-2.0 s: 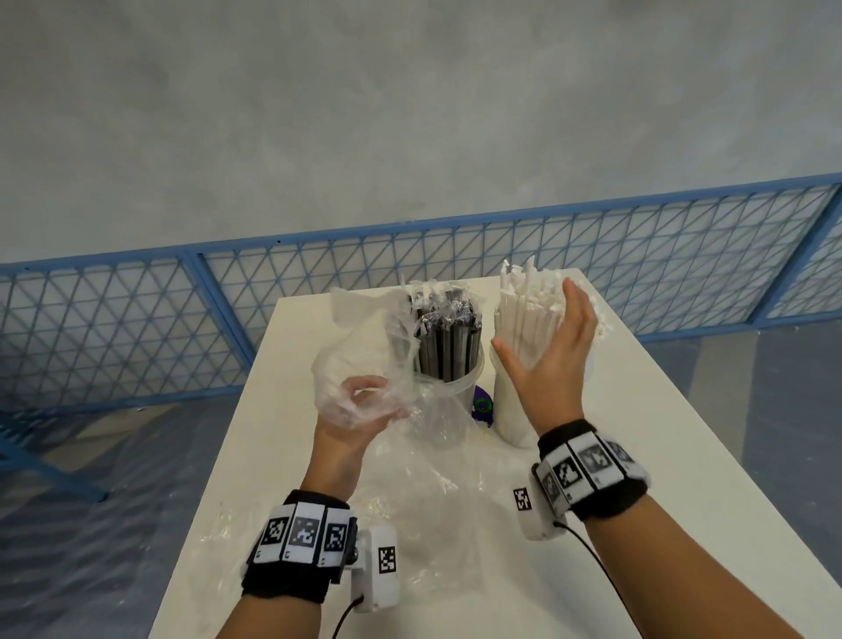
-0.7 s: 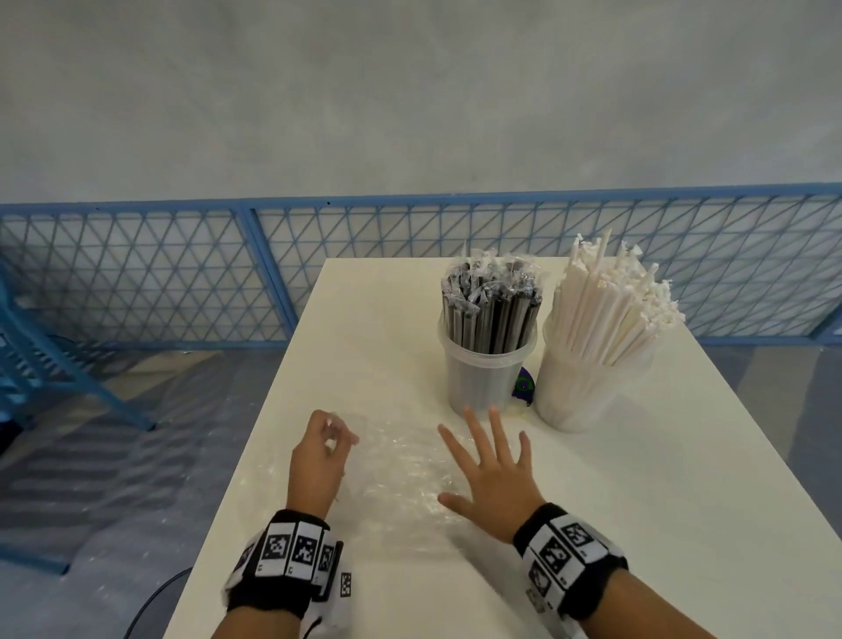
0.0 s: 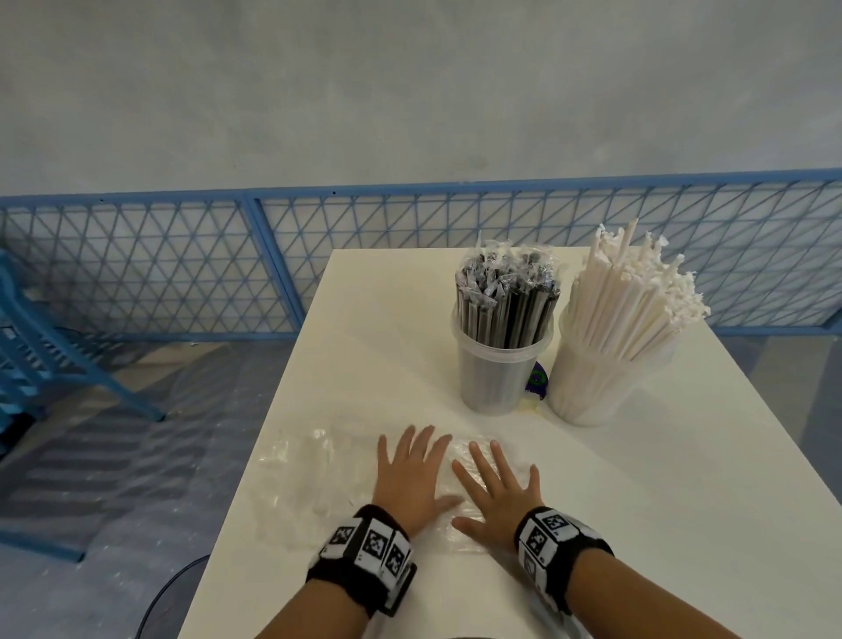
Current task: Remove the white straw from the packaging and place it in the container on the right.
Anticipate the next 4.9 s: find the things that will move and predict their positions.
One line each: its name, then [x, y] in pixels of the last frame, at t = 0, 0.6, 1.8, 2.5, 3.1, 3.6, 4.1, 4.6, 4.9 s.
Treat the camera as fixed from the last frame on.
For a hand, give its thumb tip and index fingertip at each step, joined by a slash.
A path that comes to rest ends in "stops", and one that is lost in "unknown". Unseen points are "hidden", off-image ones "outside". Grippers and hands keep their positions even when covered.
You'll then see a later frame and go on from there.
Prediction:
clear plastic packaging bag: [395, 487] [436, 490] [548, 479] [548, 479] [548, 479] [548, 479] [548, 479] [548, 479] [523, 510]
bundle of white wrapped straws: [629, 300] [629, 300] [630, 290] [653, 248] [623, 308] [636, 285] [625, 310] stops
left hand: [459, 491]/[446, 430] [431, 549]/[403, 441] [659, 354]/[595, 279] [669, 273]/[627, 221] [635, 360]/[592, 264] [667, 288]/[625, 237] [637, 348]/[618, 311] [444, 459]/[442, 411] [481, 468]/[490, 461]
right hand: [445, 522]/[452, 463] [489, 545]/[491, 457] [623, 337]/[652, 260] [665, 255]/[693, 218] [632, 345]/[661, 256] [663, 257]/[675, 225] [672, 325]/[690, 307] [526, 453]/[522, 421] [507, 487]/[504, 444]

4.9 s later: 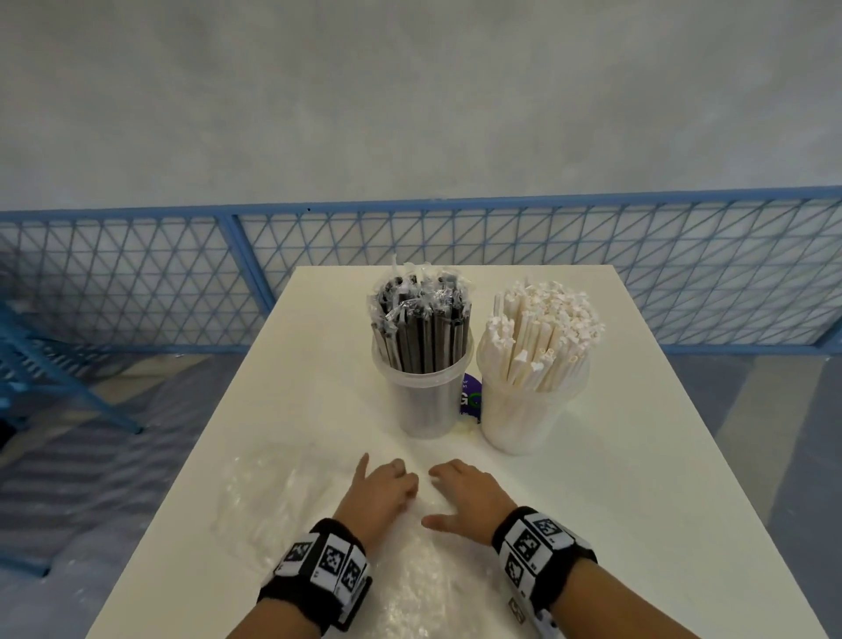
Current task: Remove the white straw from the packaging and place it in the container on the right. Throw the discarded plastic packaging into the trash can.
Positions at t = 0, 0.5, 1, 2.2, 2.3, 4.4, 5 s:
clear plastic packaging bag: [401, 547] [353, 487] [296, 494] hidden hidden [100, 635] [100, 635]
left hand: [400, 496]/[412, 488] [329, 484]/[289, 477] [253, 485]/[242, 459] unknown
right hand: [422, 517]/[429, 470] [399, 488]/[399, 484] [368, 456]/[353, 405] unknown

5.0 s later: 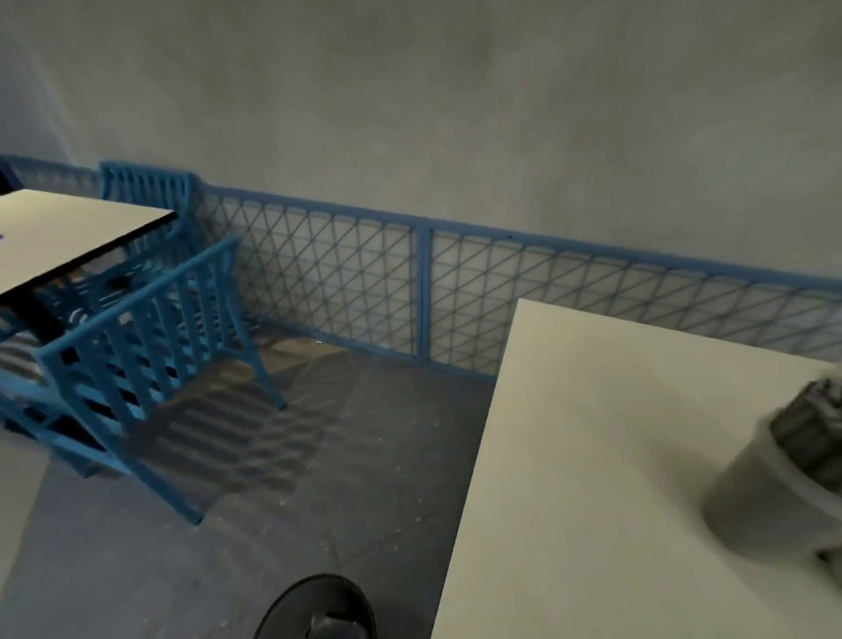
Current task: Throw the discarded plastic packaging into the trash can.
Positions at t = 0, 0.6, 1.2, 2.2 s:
clear container of black straws: [787, 477] [787, 477] [787, 477] [762, 380]

